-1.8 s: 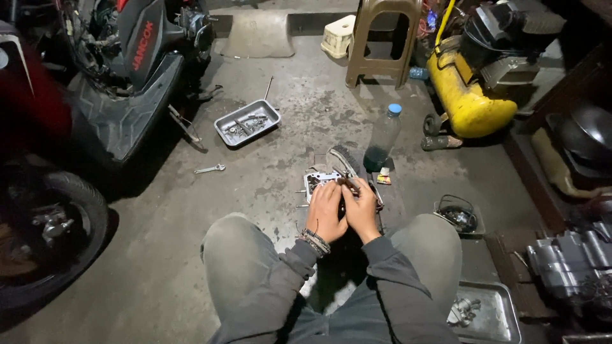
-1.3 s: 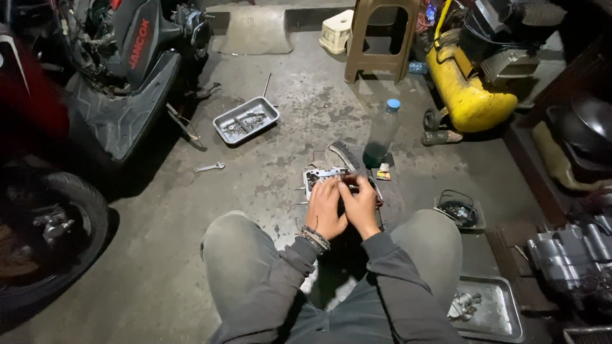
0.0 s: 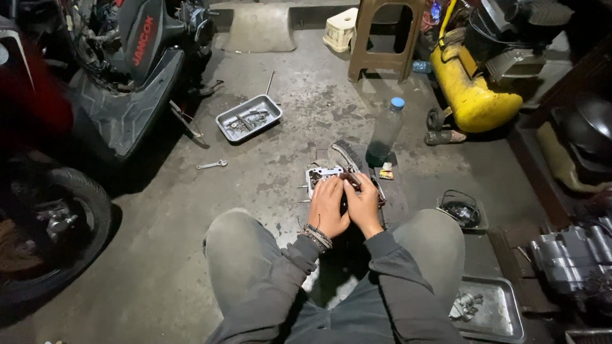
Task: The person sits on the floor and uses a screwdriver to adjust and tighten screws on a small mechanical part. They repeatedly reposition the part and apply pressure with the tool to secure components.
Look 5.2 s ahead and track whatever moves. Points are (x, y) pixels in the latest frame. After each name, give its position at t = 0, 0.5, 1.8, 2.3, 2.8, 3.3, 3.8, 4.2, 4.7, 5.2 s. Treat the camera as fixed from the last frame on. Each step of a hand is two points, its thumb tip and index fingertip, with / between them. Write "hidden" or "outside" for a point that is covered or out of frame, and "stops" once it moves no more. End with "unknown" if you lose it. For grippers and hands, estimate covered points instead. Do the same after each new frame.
metal T-handle driver: (351, 181) (350, 180) (349, 180) (349, 178) (350, 179) (349, 179) (350, 179) (349, 182) (349, 178) (397, 144)
left hand: (348, 209)/(344, 182) (349, 210)/(344, 181) (348, 210)/(343, 182) (348, 212)/(344, 180) (348, 212)/(344, 180) (348, 210)/(344, 180) (348, 212)/(343, 182) (347, 212)/(343, 181) (346, 212)/(343, 185) (329, 200)/(328, 156)
right hand: (346, 180)/(342, 177) (345, 181)/(345, 179) (345, 180)/(342, 178) (343, 180)/(348, 175) (344, 181)/(346, 178) (346, 181)/(341, 178) (343, 178)/(352, 179) (347, 183)/(342, 177) (346, 184)/(343, 181) (392, 141)/(391, 139)

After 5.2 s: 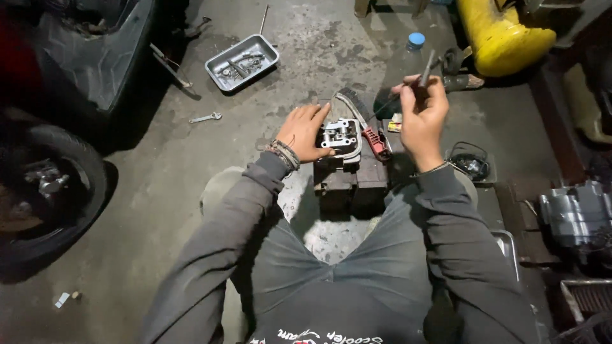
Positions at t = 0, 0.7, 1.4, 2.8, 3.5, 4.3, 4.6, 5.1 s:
metal T-handle driver: (413, 88) (394, 112) (374, 117) (374, 118) (376, 118) (374, 118) (373, 120) (396, 119)
left hand: (331, 154)/(329, 104) (332, 144)/(334, 119) stops
right hand: (407, 85)/(406, 82) (388, 116)/(386, 110) (374, 122)/(371, 119) (368, 127)/(361, 122) (371, 126)/(363, 118) (369, 125)/(362, 123) (367, 125)/(361, 123) (386, 120)/(381, 115)

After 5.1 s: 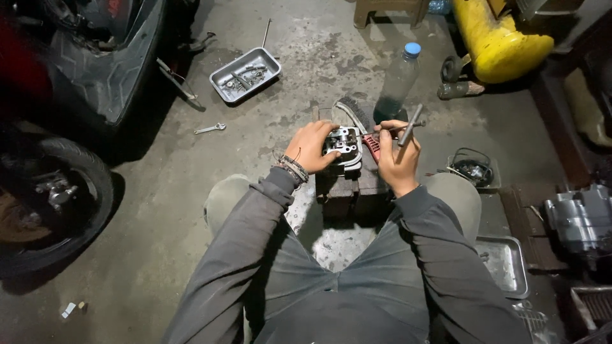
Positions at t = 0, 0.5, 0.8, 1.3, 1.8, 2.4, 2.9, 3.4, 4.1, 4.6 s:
metal T-handle driver: (396, 128) (387, 128) (388, 126) (389, 126) (389, 126) (398, 125) (397, 126) (396, 127) (386, 130) (378, 130)
right hand: (386, 129)/(382, 125) (386, 125)/(384, 124) (387, 125)/(385, 122) (395, 123)/(392, 120) (388, 124)/(388, 120) (398, 121)/(396, 115) (391, 124)/(388, 118) (392, 120)/(388, 117) (375, 130)/(369, 125) (367, 138)/(359, 132)

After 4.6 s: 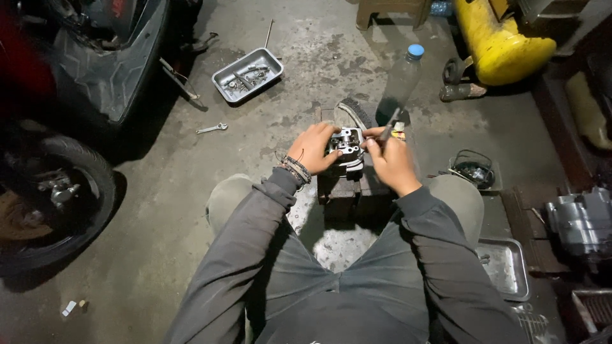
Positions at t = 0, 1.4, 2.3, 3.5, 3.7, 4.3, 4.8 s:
right hand: (370, 140)/(363, 134) (364, 141)/(360, 142) (359, 146)/(363, 146) (366, 152)/(358, 146) (364, 150)/(357, 145) stops

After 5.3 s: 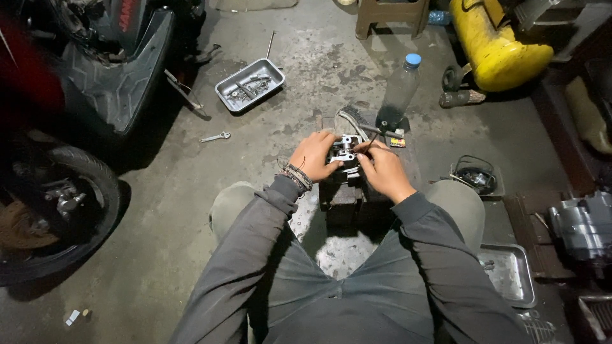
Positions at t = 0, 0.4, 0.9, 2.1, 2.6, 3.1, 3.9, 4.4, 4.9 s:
metal T-handle driver: (373, 140) (374, 138) (366, 144) (375, 156) (408, 141) (373, 122) (331, 128) (323, 135) (322, 137)
small engine cylinder head: (345, 154) (346, 154) (345, 153) (342, 157) (343, 154) (340, 159) (330, 161) stops
left hand: (340, 165)/(340, 141) (341, 165)/(339, 141) (340, 164)/(340, 141) (333, 156)/(333, 129) (329, 155)/(326, 136) (328, 154)/(323, 140) (322, 149)/(314, 141) stops
right hand: (360, 157)/(355, 151) (366, 153)/(357, 143) (352, 155)/(359, 155) (362, 161)/(352, 151) (390, 135)/(383, 126) (358, 122)/(351, 112) (326, 141)/(327, 139) (321, 141)/(330, 136) (319, 144)/(324, 136)

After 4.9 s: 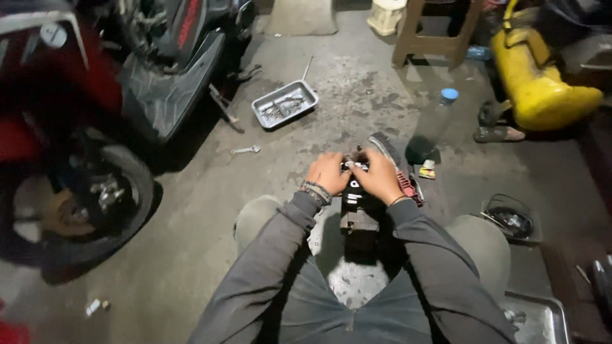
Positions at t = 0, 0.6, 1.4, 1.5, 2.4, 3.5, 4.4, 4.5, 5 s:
metal T-handle driver: (356, 160) (340, 157) (357, 158) stops
left hand: (350, 172)/(342, 164) (341, 173)/(338, 169) (353, 173)/(347, 157) (353, 173)/(350, 155) (355, 169)/(353, 149) (353, 168)/(353, 164) stops
right hand: (352, 166)/(358, 159) (346, 166)/(344, 162) (354, 167)/(357, 164) (357, 168)/(361, 163) stops

